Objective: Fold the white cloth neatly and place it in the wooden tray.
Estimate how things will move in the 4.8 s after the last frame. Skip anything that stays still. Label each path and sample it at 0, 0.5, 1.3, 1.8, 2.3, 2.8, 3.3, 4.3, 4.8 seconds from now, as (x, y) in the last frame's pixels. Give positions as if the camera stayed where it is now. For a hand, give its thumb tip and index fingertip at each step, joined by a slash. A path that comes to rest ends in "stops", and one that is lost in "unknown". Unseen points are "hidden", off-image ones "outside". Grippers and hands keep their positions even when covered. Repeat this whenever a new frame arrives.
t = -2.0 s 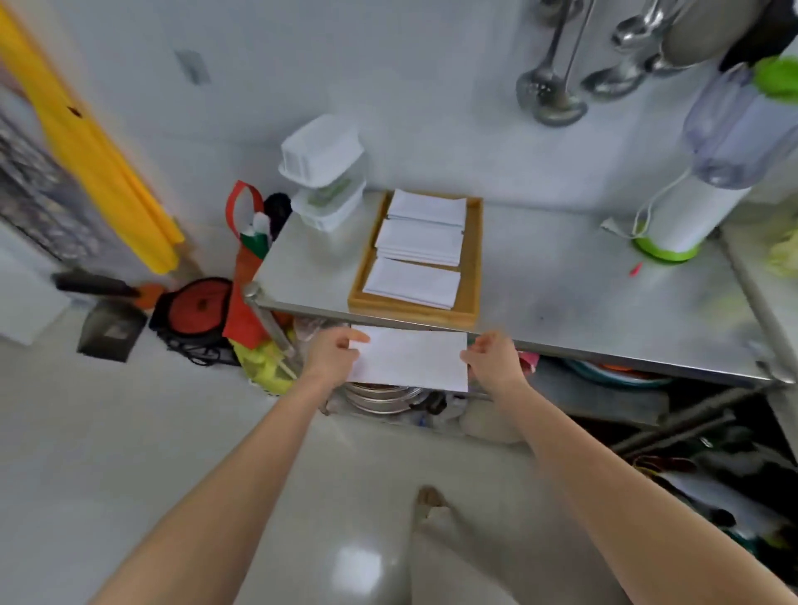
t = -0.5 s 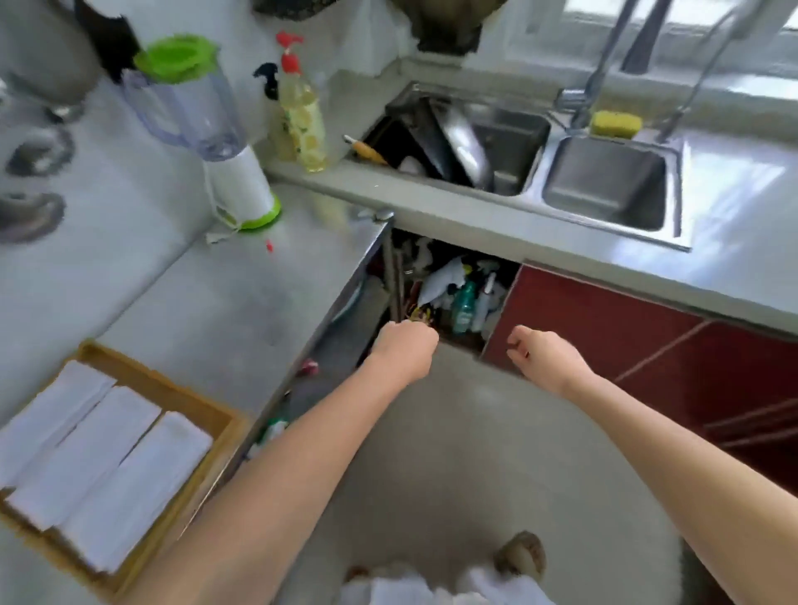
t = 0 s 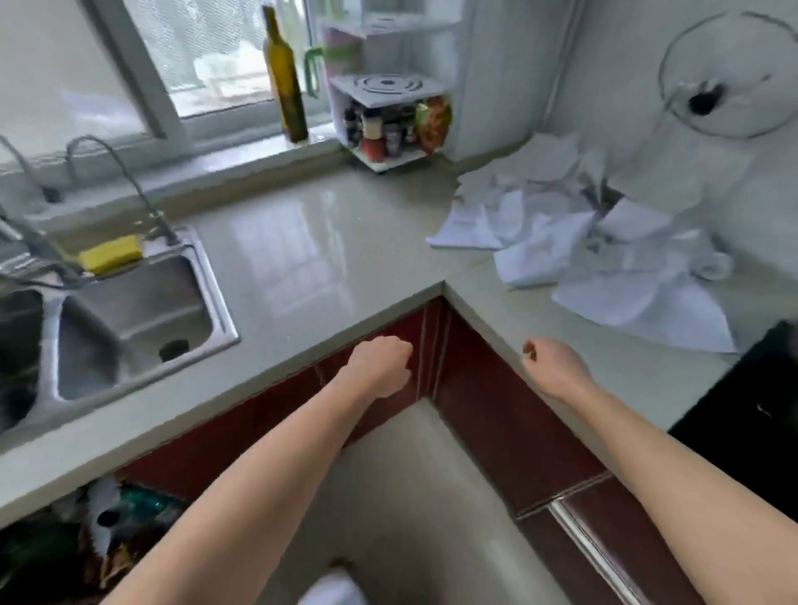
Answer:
white cloth: (493, 218) (493, 218) (501, 203) (499, 175) (462, 144) (423, 217) (352, 147) (354, 274) (352, 278)
left hand: (405, 364)/(404, 356) (486, 259)/(493, 251) (473, 221)/(468, 190) (485, 154)/(486, 151) (468, 45)/(470, 54) (366, 162)/(359, 158) (298, 111)/(302, 118) (319, 272)/(311, 279) (299, 247)/(294, 257)
right hand: (525, 355)/(526, 353) (552, 288)/(560, 286) (514, 205)/(520, 202) (493, 114)/(495, 114) (483, 44)/(493, 50) (422, 151)/(431, 148) (391, 116)/(390, 117) (404, 245)/(404, 237) (389, 232)/(385, 234)

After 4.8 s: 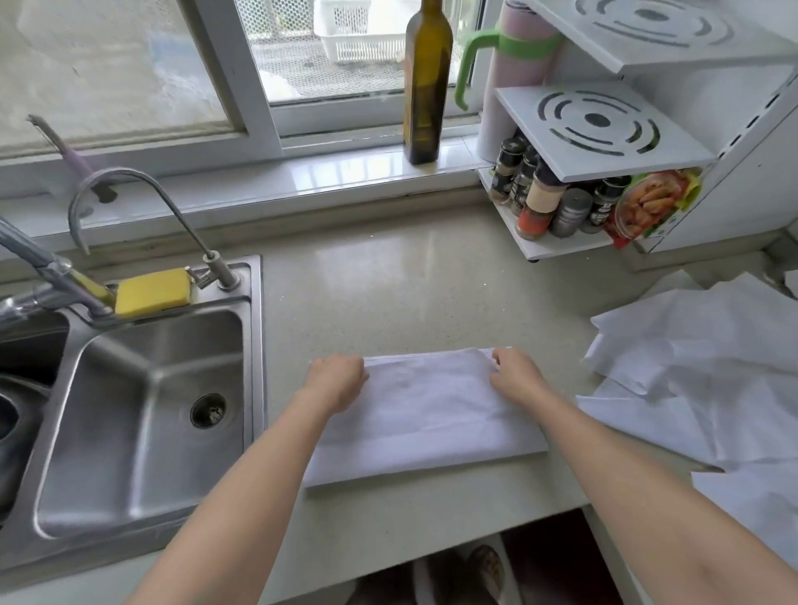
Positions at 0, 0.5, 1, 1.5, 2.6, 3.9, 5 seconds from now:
white cloth: (426, 415) (419, 413) (427, 411) (427, 410) (420, 399) (422, 403) (378, 404)
left hand: (363, 365)/(354, 371) (349, 362)/(348, 365) (346, 357)/(350, 355) (349, 353)/(351, 350) (407, 422)/(395, 384) (431, 443)/(407, 381) (292, 348)/(335, 376)
right hand: (502, 373)/(495, 378) (496, 360)/(494, 358) (514, 356)/(511, 349) (513, 350)/(515, 347) (418, 429)/(420, 391) (514, 398)/(521, 402) (383, 377)/(384, 381)

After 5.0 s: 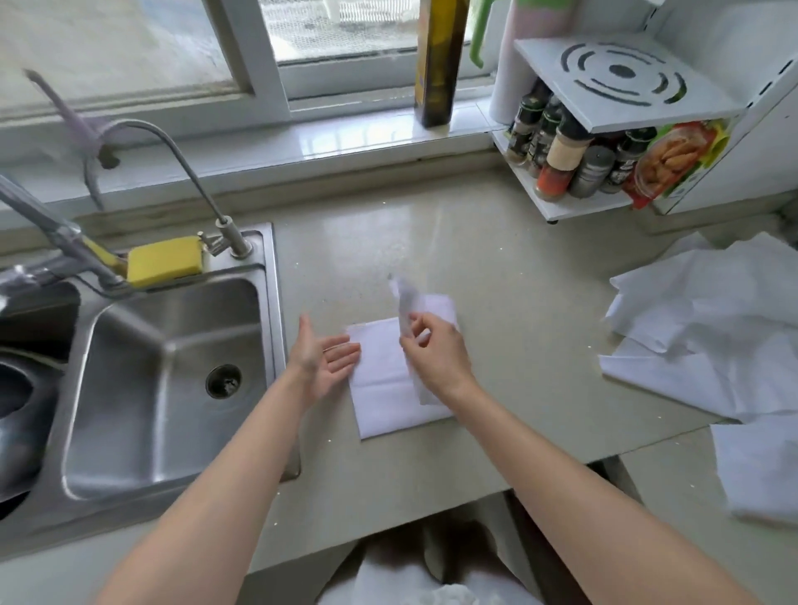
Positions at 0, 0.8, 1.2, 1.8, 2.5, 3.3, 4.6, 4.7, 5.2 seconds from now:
white cloth: (401, 364) (396, 371) (402, 368) (432, 343) (421, 346) (420, 323) (403, 326) (410, 322) (412, 329)
left hand: (310, 313)/(353, 342) (343, 352)/(343, 347) (354, 347)/(335, 316) (425, 383)/(409, 327) (411, 379)/(369, 334) (389, 339)/(389, 343) (366, 316)/(357, 293) (403, 322)/(395, 293) (356, 327)/(356, 322)
right hand: (406, 337)/(407, 341) (402, 342)/(399, 334) (427, 313)/(425, 314) (484, 367)/(483, 369) (458, 366)/(456, 323) (459, 313)/(461, 318) (420, 325)/(410, 295) (420, 326)/(409, 295) (445, 293)/(434, 294)

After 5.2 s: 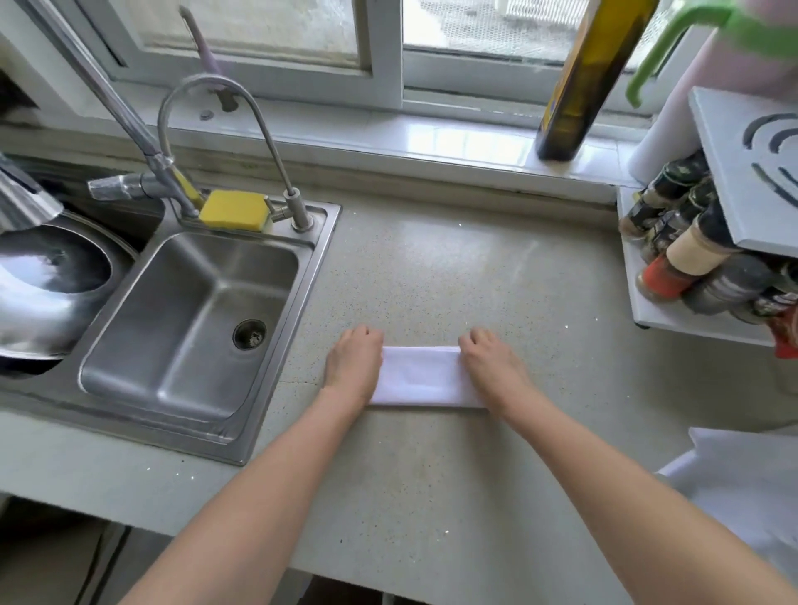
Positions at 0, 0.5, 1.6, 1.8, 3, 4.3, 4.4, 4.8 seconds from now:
white cloth: (424, 375) (293, 412) outside outside outside hidden hidden hidden
white cloth: (742, 480) (742, 480) (742, 480) (742, 480) (742, 480) (742, 480) (742, 480) (785, 495)
left hand: (370, 346)/(374, 340) (228, 385)/(227, 389) unknown
right hand: (479, 352)/(467, 346) (351, 399)/(345, 402) outside outside outside outside outside outside/(795, 525)

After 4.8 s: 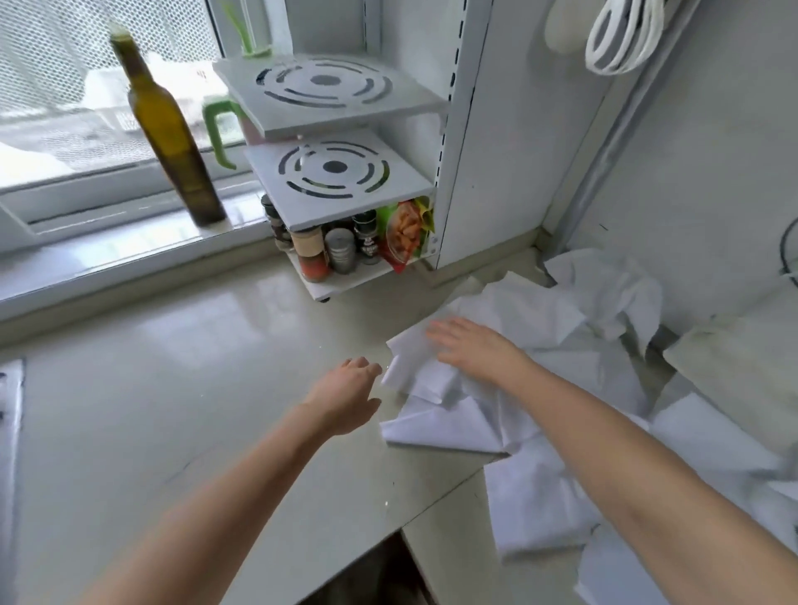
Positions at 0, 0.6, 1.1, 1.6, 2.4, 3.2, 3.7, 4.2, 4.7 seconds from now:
white cloth: (468, 343) (381, 340) (124, 397) (41, 407) outside (175, 515) (186, 489) stops
left hand: (380, 393)/(380, 364) (296, 259)/(303, 234) outside outside outside (86, 540)/(78, 549) (70, 481)/(78, 491) (78, 473)/(81, 479) (82, 470)/(82, 475)
right hand: (473, 365)/(450, 357) (302, 247)/(323, 266) (53, 323)/(70, 300) (67, 351)/(105, 355) (174, 267)/(148, 275) (225, 519)/(251, 490) (236, 414)/(227, 422) (240, 406)/(231, 410) (237, 406)/(229, 407)

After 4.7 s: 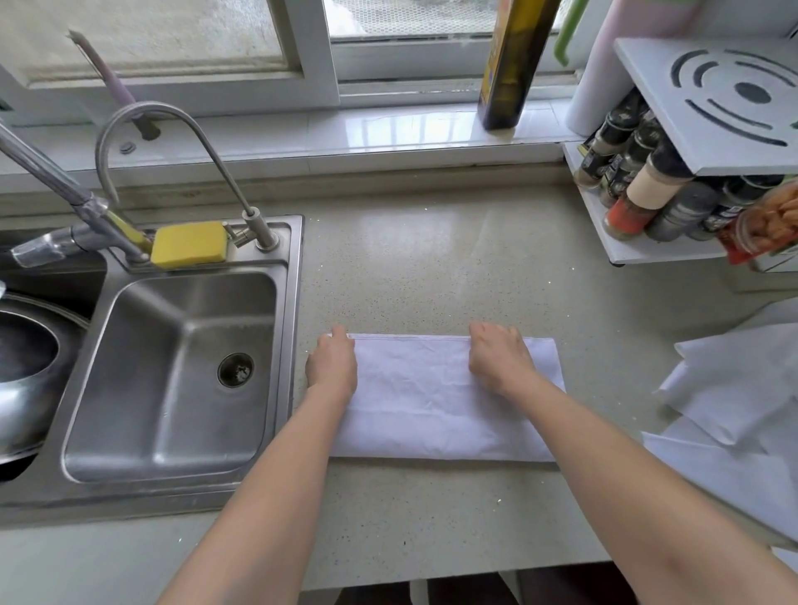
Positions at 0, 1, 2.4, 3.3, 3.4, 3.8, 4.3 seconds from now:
white cloth: (430, 397) (435, 394) (448, 398) (496, 400) (468, 411) (437, 405) (431, 400)
left hand: (344, 337)/(338, 339) (345, 334)/(336, 336) (440, 442)/(442, 346) (484, 362)/(446, 327) (383, 326)/(404, 346) (340, 339)/(376, 371) (377, 373)/(368, 367)
right hand: (488, 341)/(474, 337) (450, 357)/(453, 333) (532, 397)/(575, 387) (592, 345)/(603, 370) (542, 348)/(541, 358) (403, 400)/(397, 410) (395, 440)/(383, 405)

